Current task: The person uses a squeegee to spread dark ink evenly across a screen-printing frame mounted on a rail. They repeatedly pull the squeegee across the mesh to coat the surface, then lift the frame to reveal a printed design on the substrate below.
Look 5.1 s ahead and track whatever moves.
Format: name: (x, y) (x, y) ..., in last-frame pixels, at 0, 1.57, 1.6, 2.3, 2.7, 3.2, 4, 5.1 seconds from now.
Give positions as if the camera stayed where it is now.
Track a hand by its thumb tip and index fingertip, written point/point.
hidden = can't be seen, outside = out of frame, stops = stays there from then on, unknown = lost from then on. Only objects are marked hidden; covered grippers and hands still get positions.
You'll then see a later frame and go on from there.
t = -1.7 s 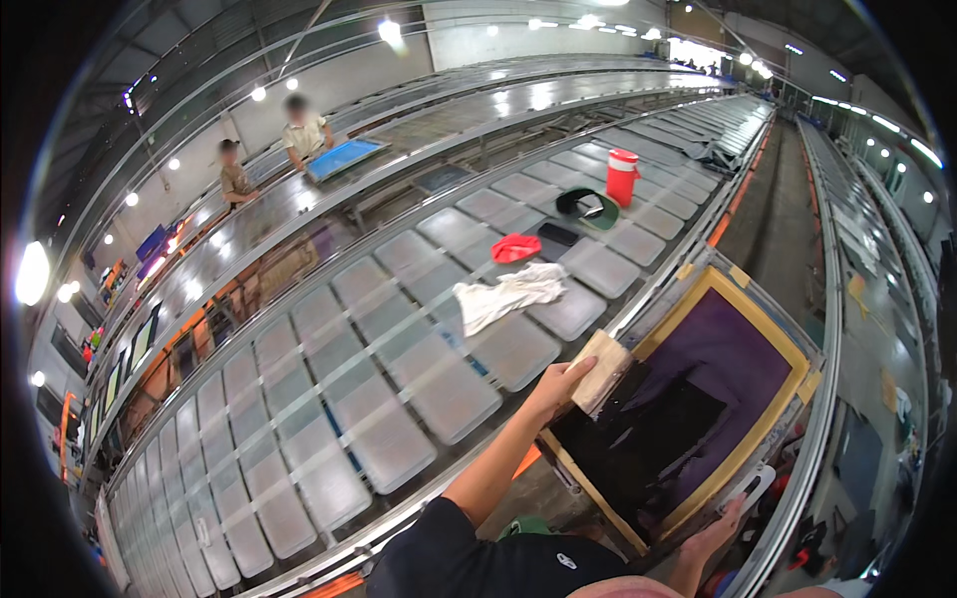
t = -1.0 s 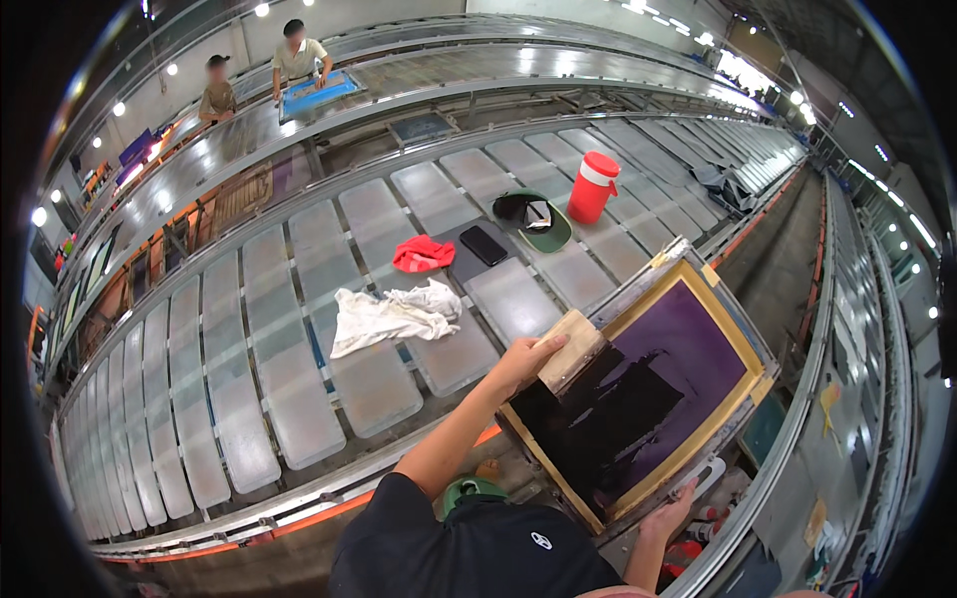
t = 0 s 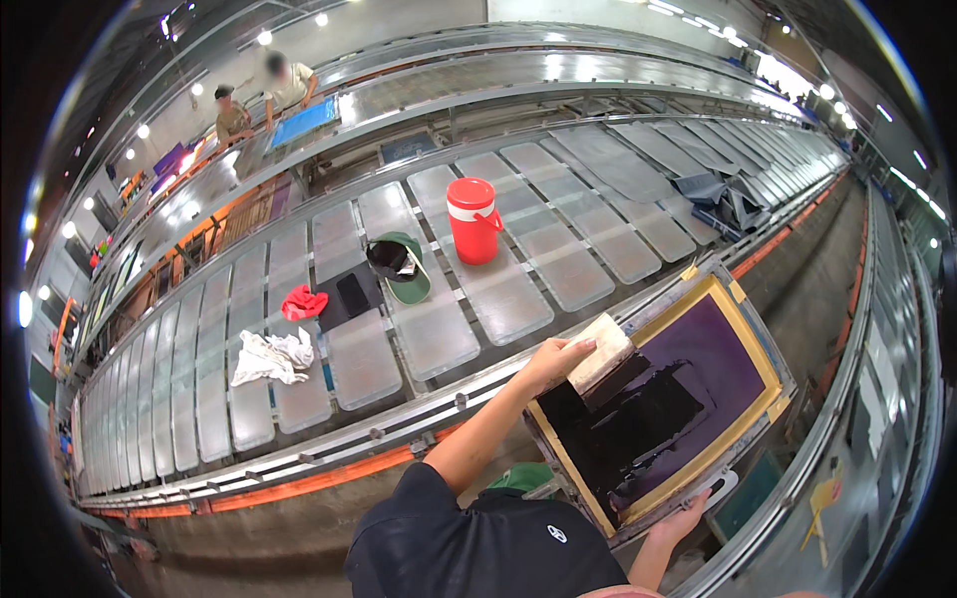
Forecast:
screen-printing frame with purple mesh: (664, 401) (801, 286) (804, 280) (819, 257) (825, 246) (834, 228) (867, 264) (885, 309)
wooden-handled squeegee: (601, 356) (783, 244) (785, 237) (801, 223) (807, 217) (814, 196) (848, 231) (878, 295)
left hand: (596, 341)/(590, 356) (785, 230)/(774, 245) (788, 228)/(776, 242) (801, 212)/(794, 224) (808, 209)/(803, 218) (815, 192)/(813, 199) (851, 225)/(846, 232) (880, 292)/(877, 298)
right hand: (710, 492)/(695, 477) (832, 330)/(823, 330) (835, 326)/(825, 327) (842, 299)/(835, 300) (846, 284)/(841, 285) (850, 258)/(846, 261) (879, 272)/(879, 277) (889, 329)/(885, 335)

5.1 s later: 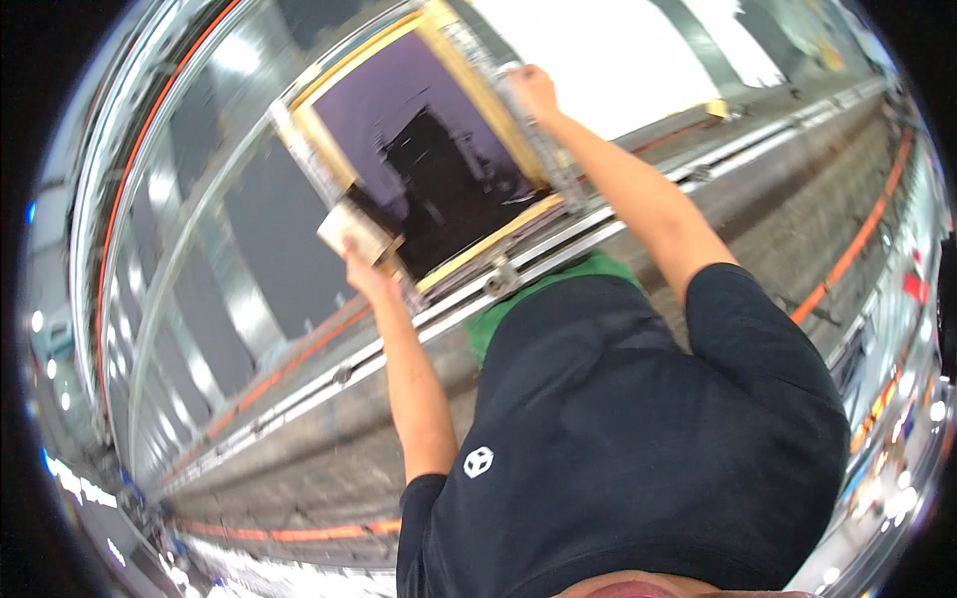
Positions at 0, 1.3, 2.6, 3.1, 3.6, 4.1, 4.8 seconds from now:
wooden-handled squeegee: (357, 235) (493, 204) (468, 223) (407, 259) (475, 197) (416, 253) (499, 220)
left hand: (344, 238)/(356, 231) (483, 225)/(488, 196) (465, 246)/(459, 221) (414, 276)/(404, 268) (487, 210)/(479, 211) (425, 270)/(413, 259) (484, 233)/(498, 209)
right hand: (510, 71)/(508, 79) (507, 93)/(517, 82) (609, 183)/(607, 174) stops

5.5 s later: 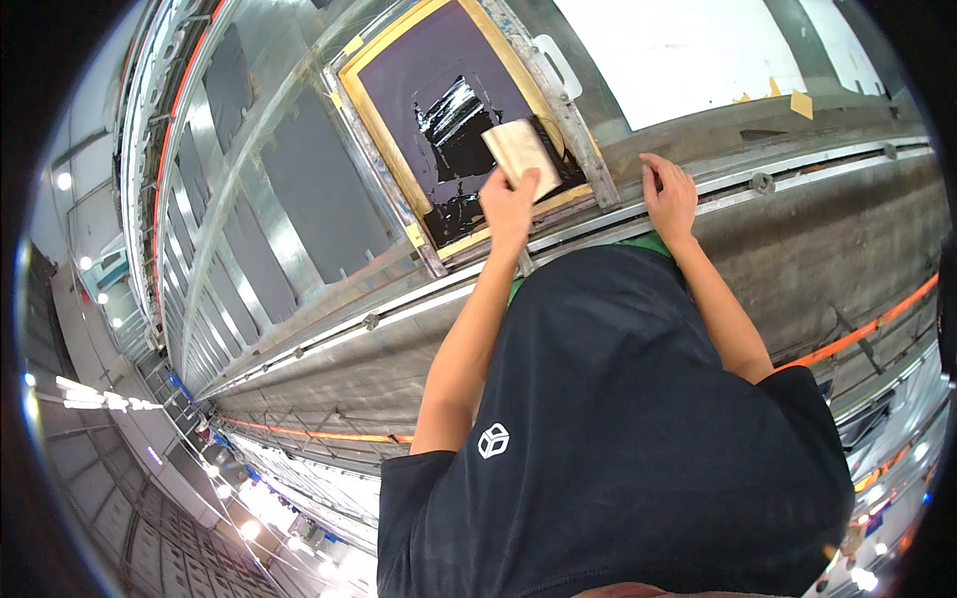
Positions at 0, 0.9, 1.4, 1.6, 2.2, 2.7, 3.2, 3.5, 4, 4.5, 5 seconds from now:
wooden-handled squeegee: (522, 157) (443, 202) (525, 208) (455, 232) (519, 168) (436, 216) (511, 210) (500, 238) (475, 242) (470, 195) (475, 196)
left hand: (533, 171)/(528, 166) (451, 220)/(441, 213) (504, 227)/(521, 198) (443, 255)/(445, 228) (531, 180)/(528, 177) (451, 231)/(438, 223) (495, 233)/(507, 203) (490, 266)/(494, 232) (473, 272)/(466, 247) (475, 185)/(487, 178) (472, 220)/(463, 199)
right hand: (648, 170)/(645, 157) (647, 173)/(644, 162) (648, 173)/(643, 160) (649, 173)/(645, 160) (648, 171)/(644, 160) (649, 171)/(645, 160) (650, 170)/(646, 159) (650, 171)/(647, 160) (642, 157)/(642, 139) (511, 207)/(482, 193) (524, 179)/(505, 151)

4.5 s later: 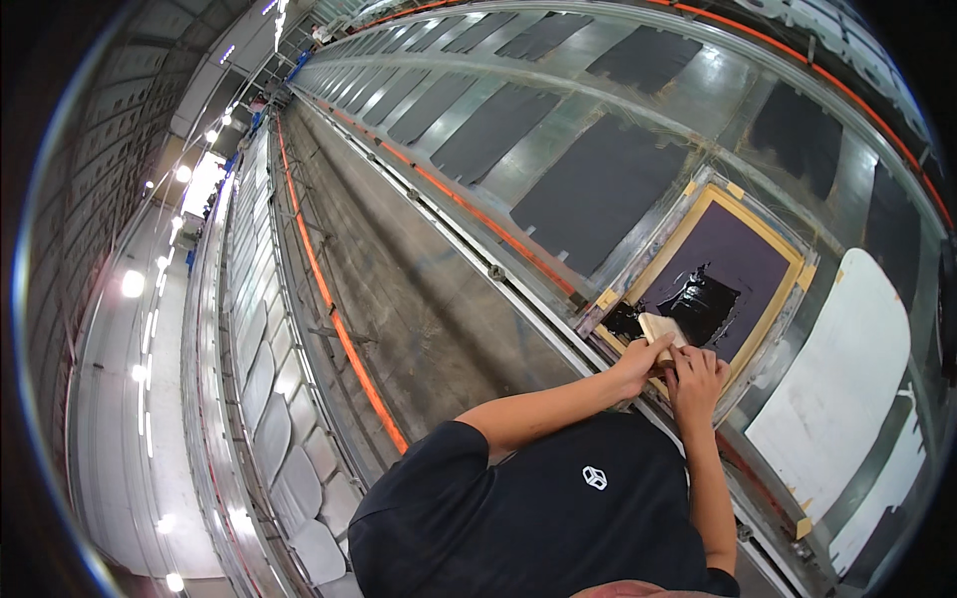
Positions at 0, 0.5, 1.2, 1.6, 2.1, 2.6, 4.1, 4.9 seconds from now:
screen-printing frame with purple mesh: (706, 292) (706, 292) (706, 292) (706, 292) (706, 292) (727, 321) (721, 324) (709, 299)
wooden-handled squeegee: (662, 333) (658, 336) (698, 382) (676, 359) (657, 373) (677, 393) (677, 410) (675, 335)
left hand: (670, 334)/(671, 338) (638, 340)/(652, 327) (694, 360)/(705, 377) (679, 338)/(684, 355) (636, 364)/(661, 363) (652, 395)/(672, 383) (664, 407)/(676, 398) (662, 331)/(668, 326)
right hand: (667, 371)/(676, 346) (700, 376)/(717, 355) (749, 467)/(751, 462) (741, 483)/(745, 477) (788, 370)/(802, 365) (815, 389)/(815, 384) (819, 378)/(819, 371) (782, 340)/(800, 343)

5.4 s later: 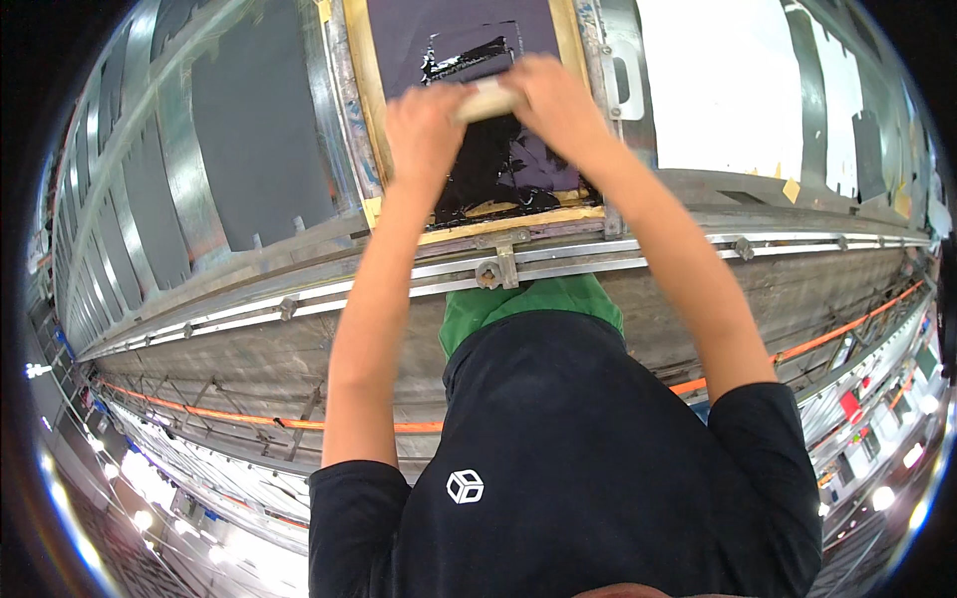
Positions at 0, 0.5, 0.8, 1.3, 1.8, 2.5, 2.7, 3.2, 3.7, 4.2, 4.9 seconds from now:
screen-printing frame with purple mesh: (473, 87) (473, 87) (473, 87) (473, 87) (473, 87) (461, 74) (379, 100) (284, 132) (291, 146) (268, 150) (268, 150)
wooden-handled squeegee: (484, 100) (479, 72) (499, 177) (480, 65) (498, 194) (483, 188) (417, 198) (308, 226) (270, 154) (281, 153) (284, 166)
left hand: (452, 112)/(470, 89) (448, 85)/(457, 62) (455, 180)/(477, 160) (447, 76)/(459, 57) (460, 200)/(476, 176) (458, 215)/(476, 182) (403, 229)/(401, 198) (301, 247)/(298, 228) (259, 177)/(261, 157) (265, 166)/(270, 149) (269, 177)/(270, 163)
right hand: (517, 101)/(505, 83) (518, 78)/(501, 52) (536, 187)/(519, 154) (518, 78)/(506, 48) (533, 200)/(531, 165) (611, 24)/(604, 18) (523, 22)/(518, 19) (387, 66)/(392, 60) (384, 71)/(395, 62) (310, 153)/(297, 135) (312, 167)/(298, 148)

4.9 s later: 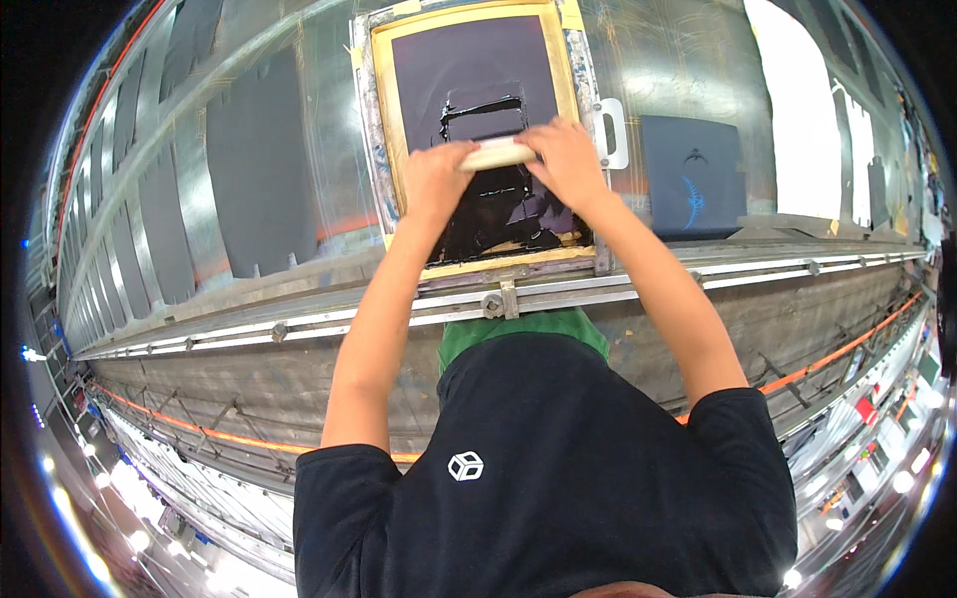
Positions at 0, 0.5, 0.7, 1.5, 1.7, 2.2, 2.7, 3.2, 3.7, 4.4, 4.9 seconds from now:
screen-printing frame with purple mesh: (481, 132) (481, 132) (481, 132) (484, 139) (445, 145) (276, 187) (261, 197) stops
wooden-handled squeegee: (495, 154) (486, 120) (495, 148) (520, 253) (458, 256) (294, 248) (275, 190) (294, 259) (285, 217) (287, 219) (302, 266)
left hand: (469, 161)/(476, 147) (463, 129)/(467, 112) (469, 153)/(474, 138) (492, 265)/(512, 245) (429, 275)/(439, 250) (287, 266)/(282, 249) (264, 210)/(265, 191) (278, 265)/(282, 249) (272, 225)/(273, 213) (272, 226)/(275, 214) (287, 281)/(289, 260)
right hand: (529, 163)/(521, 140) (522, 128)/(514, 108) (528, 157)/(520, 135) (612, 87)/(611, 80) (583, 83)/(583, 78) (362, 126)/(369, 120) (315, 149)/(318, 120) (315, 269)/(301, 251) (307, 222)/(295, 205) (309, 225)/(296, 208) (377, 133)/(390, 119)

